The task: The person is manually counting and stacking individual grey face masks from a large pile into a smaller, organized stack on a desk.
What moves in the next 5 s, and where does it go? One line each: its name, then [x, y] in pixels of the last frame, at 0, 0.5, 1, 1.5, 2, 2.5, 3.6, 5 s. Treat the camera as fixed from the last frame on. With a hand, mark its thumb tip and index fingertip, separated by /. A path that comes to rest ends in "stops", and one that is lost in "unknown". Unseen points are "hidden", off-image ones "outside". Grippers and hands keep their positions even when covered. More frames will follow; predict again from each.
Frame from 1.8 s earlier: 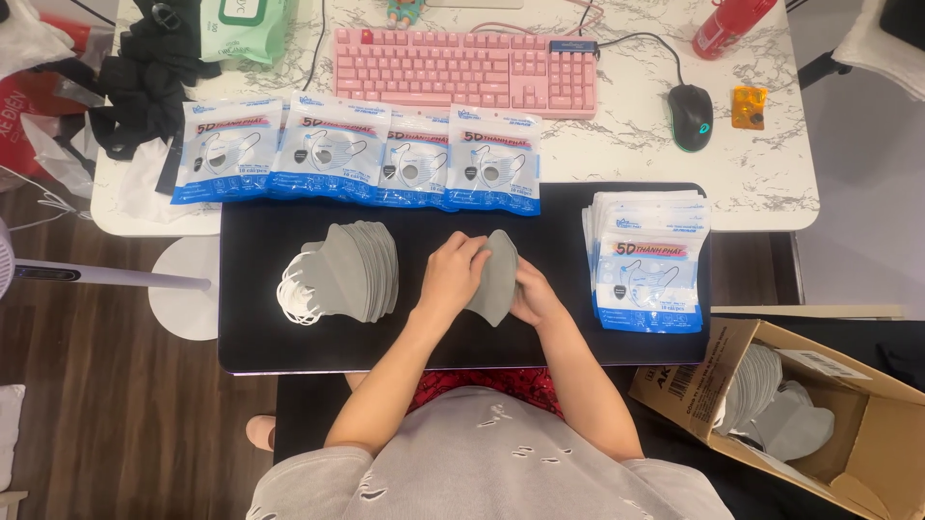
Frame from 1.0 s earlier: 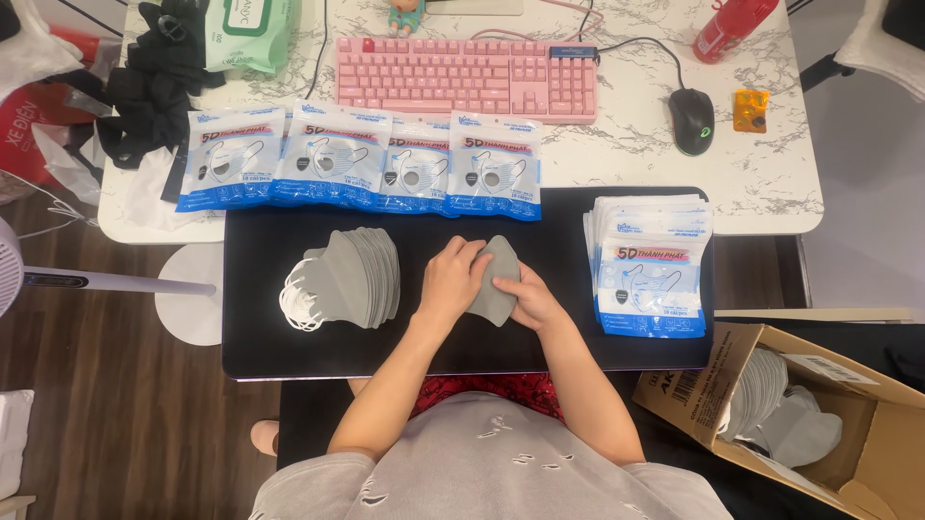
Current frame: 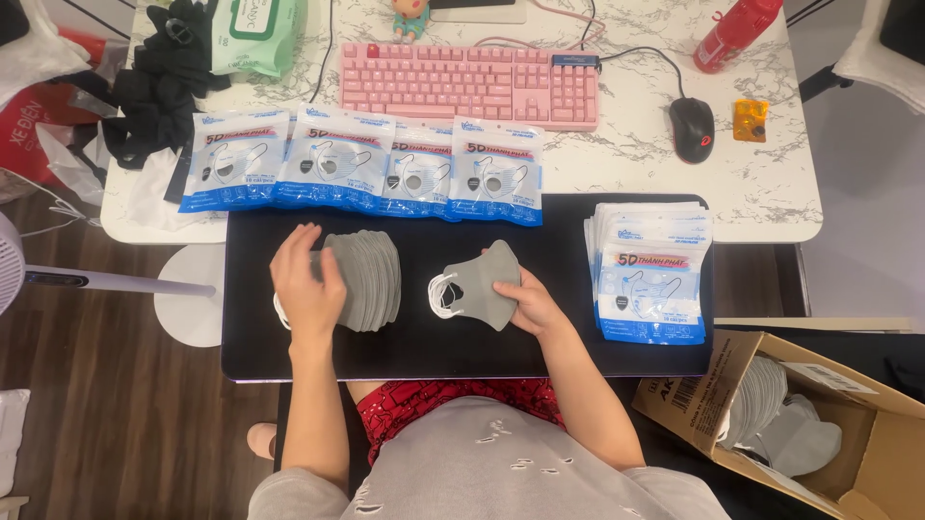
small stack of grey face masks: [483, 286] [484, 286] [484, 286] [485, 286] [492, 285] [495, 285] [484, 279] [514, 291]
blue and white mask pouch: [652, 286] [652, 286] [652, 286] [652, 286] [652, 286] [652, 286] [654, 287] [457, 260]
grey face mask: hidden [335, 279] [337, 276] [363, 267] [491, 284] hidden hidden hidden
left hand: [323, 248]/[318, 230] [331, 245]/[327, 235] [335, 253]/[321, 242] [344, 248]/[342, 241] [490, 259]/[486, 248] [495, 258]/[488, 249] [615, 272]/[592, 273] [480, 288]/[486, 280]
right hand: [491, 283]/[485, 259] [492, 283]/[486, 258] [493, 284]/[486, 259] [492, 283]/[486, 258] [491, 283]/[486, 261] [501, 275]/[486, 255] [506, 281]/[504, 258] [498, 289]/[505, 275]

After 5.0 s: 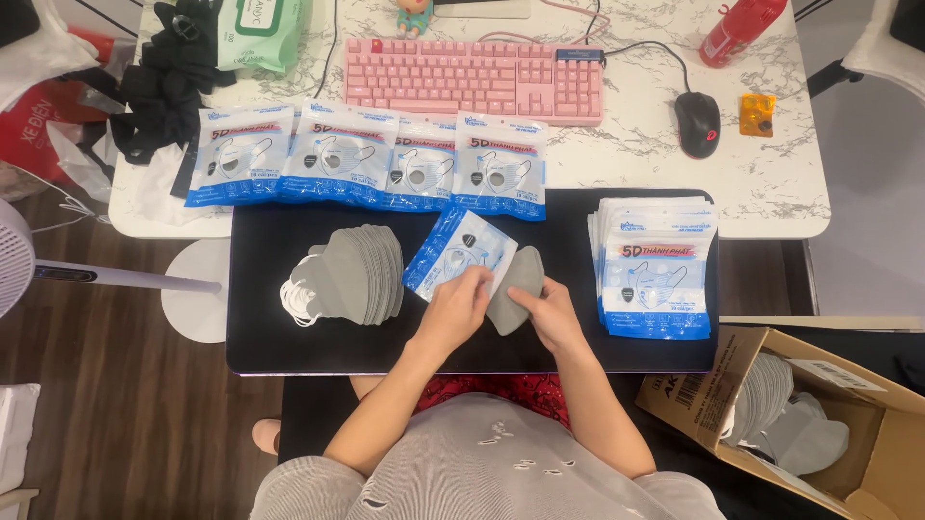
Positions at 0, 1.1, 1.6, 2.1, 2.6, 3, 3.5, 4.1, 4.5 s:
blue and white mask pouch: [460, 259] [460, 262] [467, 259] [502, 268] [494, 271] [498, 276] [492, 283] stops
left hand: [482, 287]/[488, 279] [484, 305]/[485, 281] [496, 296]/[512, 253] [523, 323]/[538, 301] [521, 321]/[532, 302] [520, 329]/[529, 314] [474, 310]/[480, 302] [454, 292]/[448, 272] [447, 285]/[441, 277]
right hand: [501, 288]/[507, 274] [503, 303]/[509, 294] [500, 295]/[514, 279] [508, 282]/[517, 293] [510, 275]/[518, 275] [503, 282]/[510, 276] [487, 321]/[513, 286] [538, 295]/[558, 270] [530, 293]/[538, 286]

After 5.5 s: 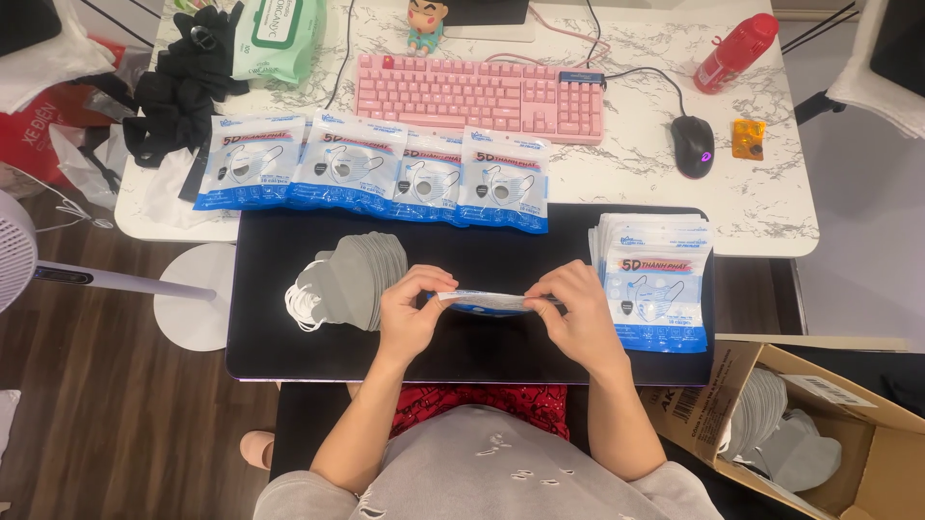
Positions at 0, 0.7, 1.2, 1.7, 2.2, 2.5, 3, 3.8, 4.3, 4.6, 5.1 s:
blue and white mask pouch: [488, 300] [490, 302] [487, 305] [486, 307] [486, 309] [501, 303] [500, 205] [437, 171] stops
left hand: [462, 291]/[454, 292] [471, 294]/[464, 296] [475, 298]/[470, 299] [485, 301]/[480, 303] [491, 304]/[483, 302] [494, 336]/[479, 276] [460, 229]/[470, 219] [432, 230]/[437, 188] [354, 259]/[348, 223] [365, 250]/[353, 221] [354, 258]/[339, 228]
right hand: [523, 296]/[527, 300] [515, 294]/[523, 300] [502, 301]/[509, 304] [493, 305]/[499, 305] [492, 306]/[494, 305] [530, 283]/[526, 295] [585, 243]/[603, 226] [738, 439]/[699, 481] [577, 448]/[611, 465] [593, 357]/[595, 363] [538, 270]/[505, 283]

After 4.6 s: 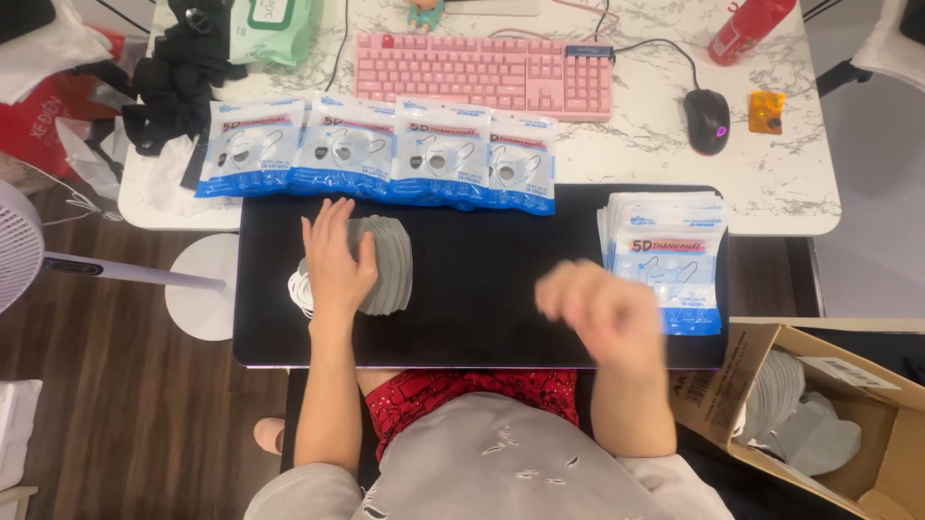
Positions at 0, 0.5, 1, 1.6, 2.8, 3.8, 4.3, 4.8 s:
small stack of grey face masks: hidden hidden [343, 267] [486, 280] [497, 277] [496, 273] [509, 277] [504, 279]
grey face mask: hidden hidden hidden hidden hidden [349, 265] [475, 276] [504, 279]
left hand: [366, 236]/[354, 206] [356, 244]/[340, 215] [353, 254]/[334, 232] [489, 253]/[482, 235] [348, 245]/[352, 224] [330, 239]/[328, 236] [469, 248]/[468, 233] [500, 254]/[497, 245]
right hand: [602, 339]/[604, 346] [545, 253]/[510, 268] [537, 255]/[501, 256] [549, 244]/[497, 251] [505, 279]/[487, 243] [508, 263]/[488, 241] [521, 249]/[493, 242] [509, 269]/[494, 255]

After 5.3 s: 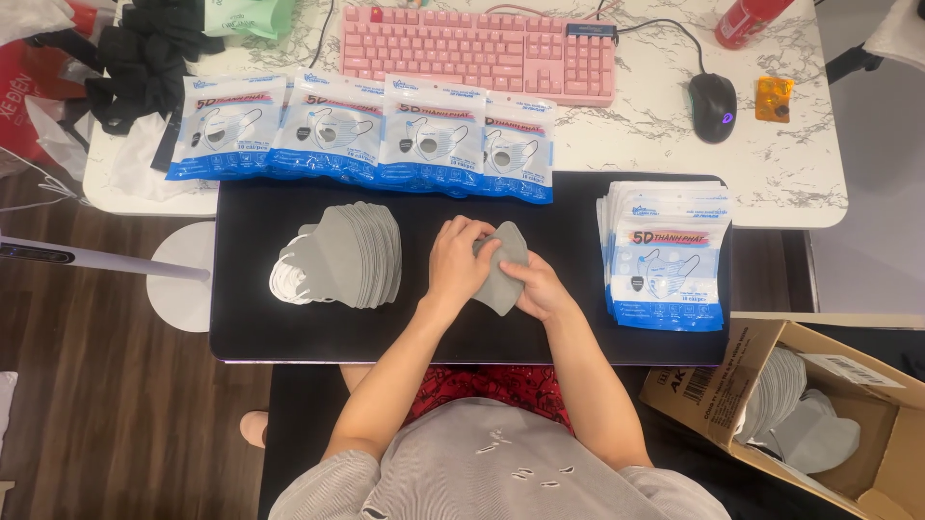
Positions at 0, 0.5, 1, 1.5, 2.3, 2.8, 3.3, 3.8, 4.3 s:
grey face mask: hidden hidden hidden [338, 254] [354, 244] [503, 266] hidden hidden hidden
left hand: [496, 241]/[491, 234] [394, 216]/[394, 206] [326, 234]/[325, 211] [328, 231]/[320, 219] [331, 222]/[326, 212] [495, 237]/[495, 226] [494, 238]/[494, 228] [454, 226]/[453, 214] [323, 232]/[324, 217]

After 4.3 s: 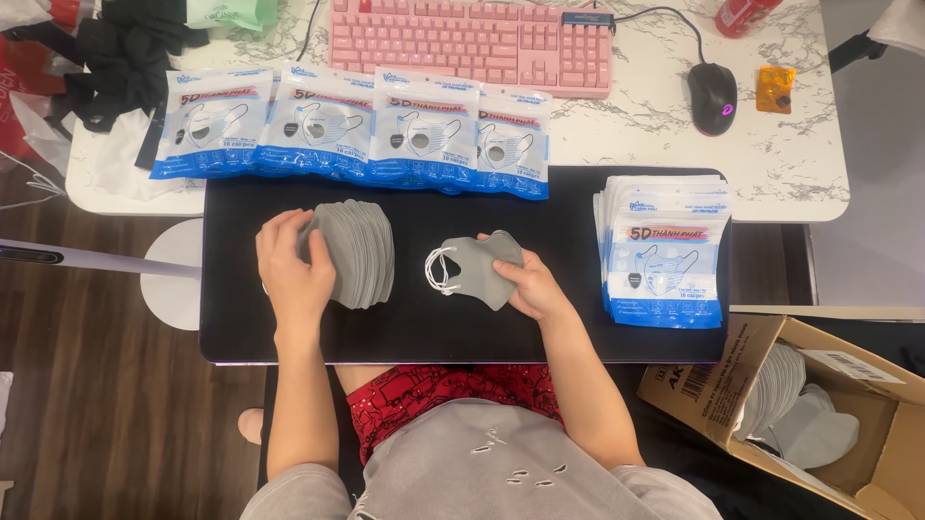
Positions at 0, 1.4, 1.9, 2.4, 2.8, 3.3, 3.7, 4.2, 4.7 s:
small stack of grey face masks: [483, 270] [501, 266] [501, 265] [497, 266] [484, 269] [486, 265] [487, 264] [506, 262] [499, 266]
grey face mask: [330, 256] [487, 267] [501, 265] hidden hidden hidden hidden hidden hidden
grey face mask: hidden hidden hidden hidden hidden hidden [327, 251] [473, 272] [499, 266]
left hand: [314, 231]/[314, 216] [479, 233]/[478, 222] [495, 234]/[494, 224] [494, 236]/[487, 222] [383, 216]/[380, 203] [330, 221]/[322, 205] [305, 214]/[298, 215] [459, 229]/[457, 215] [496, 232]/[494, 221]
right hand: [488, 260]/[480, 246] [497, 262]/[491, 247] [523, 238]/[497, 231] [496, 263]/[488, 242] [492, 263]/[484, 244] [493, 261]/[486, 238] [494, 261]/[486, 237] [496, 263]/[490, 243] [499, 262]/[492, 243]

